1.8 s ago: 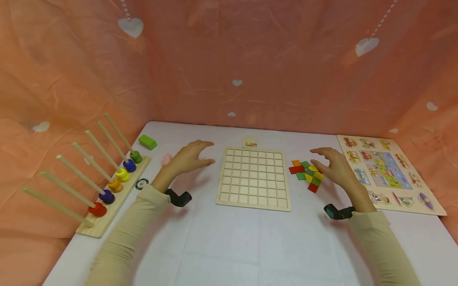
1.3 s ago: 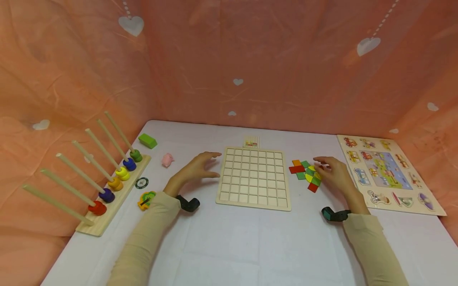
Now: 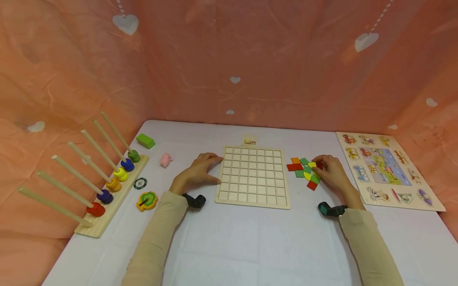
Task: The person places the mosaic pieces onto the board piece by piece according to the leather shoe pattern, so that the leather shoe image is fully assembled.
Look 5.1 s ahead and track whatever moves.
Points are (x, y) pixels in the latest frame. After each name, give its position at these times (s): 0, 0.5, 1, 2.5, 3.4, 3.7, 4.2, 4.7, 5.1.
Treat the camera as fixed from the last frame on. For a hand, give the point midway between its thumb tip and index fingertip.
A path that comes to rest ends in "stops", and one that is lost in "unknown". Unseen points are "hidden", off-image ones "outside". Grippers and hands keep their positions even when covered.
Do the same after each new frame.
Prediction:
yellow quarter-circle tile: (312, 164) (308, 155) (269, 155) (235, 172) stops
right hand: (310, 165) (304, 154) (266, 154) (231, 169) (264, 160) (286, 161) (306, 163) (304, 175) (304, 175)

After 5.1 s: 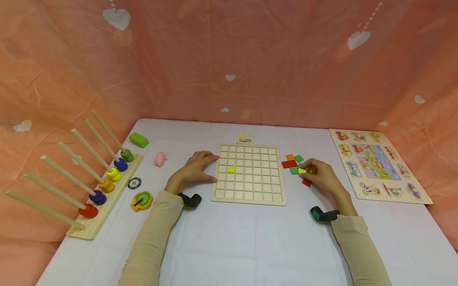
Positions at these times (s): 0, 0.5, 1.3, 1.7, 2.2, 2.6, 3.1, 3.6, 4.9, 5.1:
yellow quarter-circle tile: (302, 171) (301, 169) (263, 169) (250, 168) stops
right hand: (299, 172) (298, 170) (259, 169) (246, 169) (244, 171) (245, 171) (245, 170) (244, 170) (285, 154) (287, 155)

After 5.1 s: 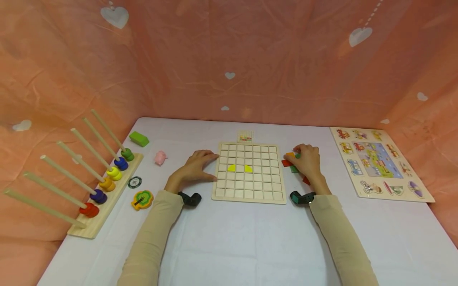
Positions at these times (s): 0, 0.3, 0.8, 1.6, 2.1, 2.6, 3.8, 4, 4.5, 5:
orange square tile: (290, 154) (289, 155) (276, 150) (233, 175) stops
yellow square tile: (313, 168) (313, 168) (313, 168) (313, 168) (313, 168) (313, 168) (311, 167) (312, 167) (314, 166) (274, 162)
right hand: (288, 153) (287, 155) (272, 151) (229, 178) (229, 179) (229, 177) (306, 163) (308, 166) (311, 165) (271, 163)

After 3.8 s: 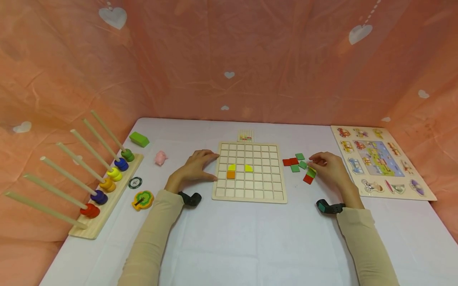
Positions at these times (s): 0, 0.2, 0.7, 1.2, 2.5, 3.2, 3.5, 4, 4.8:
yellow square tile: (312, 166) (313, 166) (315, 165) (275, 161) (239, 175) stops
right hand: (306, 162) (309, 165) (311, 164) (272, 162) (238, 178) (257, 162) (281, 158) (300, 161) (291, 161)

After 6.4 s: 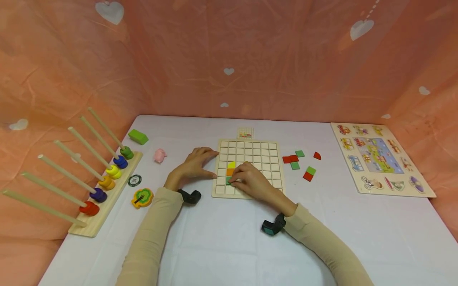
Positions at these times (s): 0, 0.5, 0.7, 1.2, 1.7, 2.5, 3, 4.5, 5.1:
red square tile: (293, 158) (293, 158) (293, 158) (293, 158) (294, 157) (262, 159) (241, 183) stops
right hand: (228, 185) (237, 176) (255, 167) (290, 157) (291, 158) (261, 162) (238, 185) (251, 171) (282, 157)

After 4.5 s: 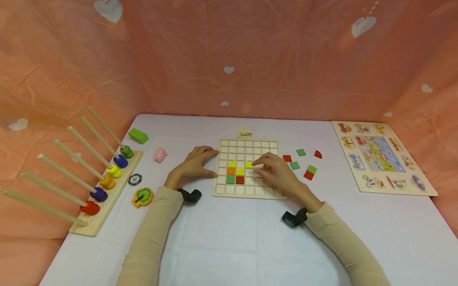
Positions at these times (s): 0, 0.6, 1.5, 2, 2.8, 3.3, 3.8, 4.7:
red square tile: (287, 158) (287, 158) (277, 155) (251, 179) stops
right hand: (252, 170) (283, 156) (273, 157) (247, 181) (248, 183) (277, 155) (300, 149) (296, 154)

